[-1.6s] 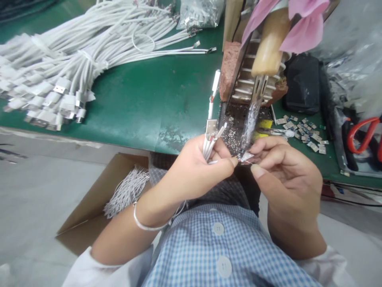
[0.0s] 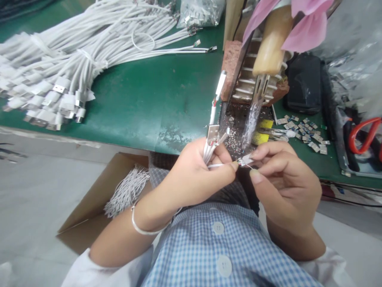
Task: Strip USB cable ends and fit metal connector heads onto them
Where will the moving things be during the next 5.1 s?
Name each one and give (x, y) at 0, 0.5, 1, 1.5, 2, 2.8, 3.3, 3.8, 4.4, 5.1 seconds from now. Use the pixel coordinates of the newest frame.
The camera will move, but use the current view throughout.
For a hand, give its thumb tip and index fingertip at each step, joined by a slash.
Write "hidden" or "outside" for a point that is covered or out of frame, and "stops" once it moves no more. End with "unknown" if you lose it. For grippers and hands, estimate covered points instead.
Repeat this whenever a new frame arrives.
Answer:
small bunch of white USB cables: (211, 147) (212, 148) (209, 141) (208, 143) (204, 172) (215, 209) (204, 199) (205, 174) (207, 159) (207, 161)
metal USB connector head: (246, 160) (246, 161) (248, 155) (244, 158) (241, 180) (231, 194) (225, 204) (235, 176) (245, 157) (245, 159)
left hand: (233, 169)/(226, 173) (234, 169)/(226, 172) (235, 164)/(225, 167) (233, 164)/(223, 168) (235, 186)/(223, 194) (226, 217)/(216, 221) (215, 206)/(205, 218) (228, 177)/(208, 189) (237, 162)/(221, 170) (237, 162)/(220, 173)
right hand: (252, 172)/(259, 184) (251, 173)/(256, 185) (249, 167)/(255, 178) (246, 170)/(251, 179) (250, 196)/(254, 205) (225, 212)/(229, 214) (228, 195)/(239, 211) (237, 191)/(236, 194) (246, 175)/(246, 178) (246, 174)/(246, 178)

